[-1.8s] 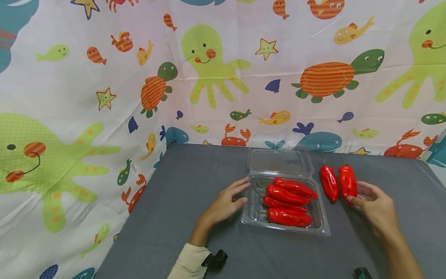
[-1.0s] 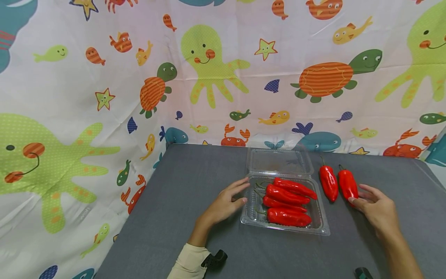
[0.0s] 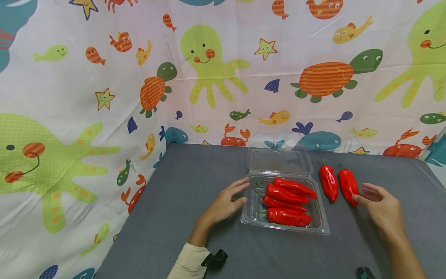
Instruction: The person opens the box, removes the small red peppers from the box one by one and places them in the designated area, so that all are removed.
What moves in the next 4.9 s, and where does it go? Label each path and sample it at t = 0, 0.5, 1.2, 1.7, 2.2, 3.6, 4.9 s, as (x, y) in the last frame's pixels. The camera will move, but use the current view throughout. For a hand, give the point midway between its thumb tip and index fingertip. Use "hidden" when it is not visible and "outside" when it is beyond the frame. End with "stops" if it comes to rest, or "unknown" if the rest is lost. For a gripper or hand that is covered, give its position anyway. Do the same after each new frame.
right hand: (359, 187) (348, 179) (325, 180) (311, 185) (302, 190) (291, 196) (289, 203)

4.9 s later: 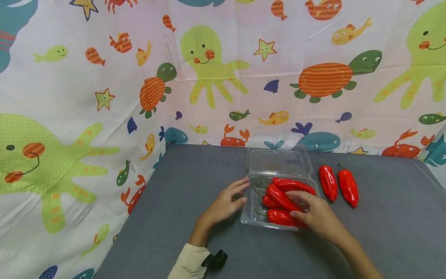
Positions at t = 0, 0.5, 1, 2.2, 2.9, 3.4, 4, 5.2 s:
red pepper: (284, 199) (284, 199) (288, 191) (330, 175) (352, 172) (364, 177) (368, 183) (368, 190)
right hand: (288, 203) (288, 202) (295, 193) (336, 177) (355, 174) (365, 177) (372, 183) (374, 191)

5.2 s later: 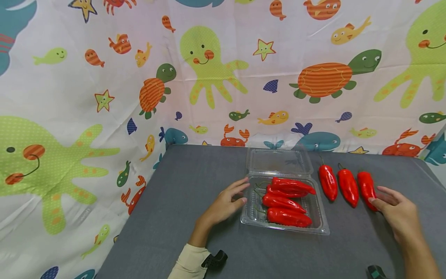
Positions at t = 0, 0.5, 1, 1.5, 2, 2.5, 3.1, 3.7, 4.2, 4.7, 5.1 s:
right hand: (374, 190) (379, 188) (370, 177) (349, 174) (329, 179) (312, 187) (300, 196) (291, 203) (286, 207) (284, 211) (283, 213)

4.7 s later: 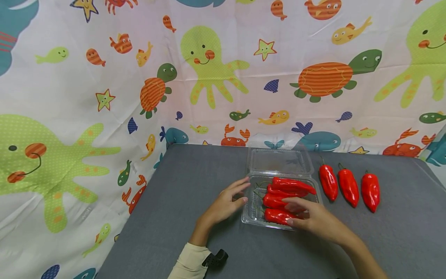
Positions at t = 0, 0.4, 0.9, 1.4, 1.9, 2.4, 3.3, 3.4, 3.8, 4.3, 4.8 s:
red pepper: (285, 217) (284, 217) (283, 219) (283, 219) (285, 216) (289, 203) (321, 180) (325, 179) (344, 177) (369, 175) (387, 177)
right hand: (285, 211) (283, 213) (284, 211) (285, 211) (289, 210) (298, 201) (328, 184) (333, 182) (350, 178) (373, 177) (390, 180)

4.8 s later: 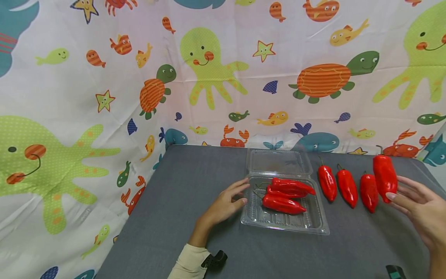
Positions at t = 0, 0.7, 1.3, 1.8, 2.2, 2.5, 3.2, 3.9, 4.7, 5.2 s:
red pepper: (385, 177) (393, 186) (392, 193) (391, 194) (393, 195) stops
right hand: (389, 180) (400, 190) (399, 195) (399, 198) (403, 200) (403, 197) (418, 190) (379, 173) (340, 175) (318, 179)

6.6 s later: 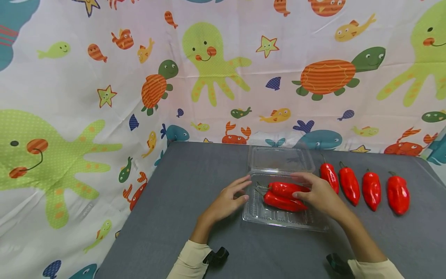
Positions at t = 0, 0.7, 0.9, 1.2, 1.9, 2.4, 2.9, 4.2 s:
red pepper: (291, 190) (291, 191) (290, 191) (292, 190) (308, 190) (321, 194) (335, 200) (344, 223)
right hand: (292, 184) (290, 187) (289, 187) (290, 185) (307, 180) (322, 182) (337, 189) (344, 210)

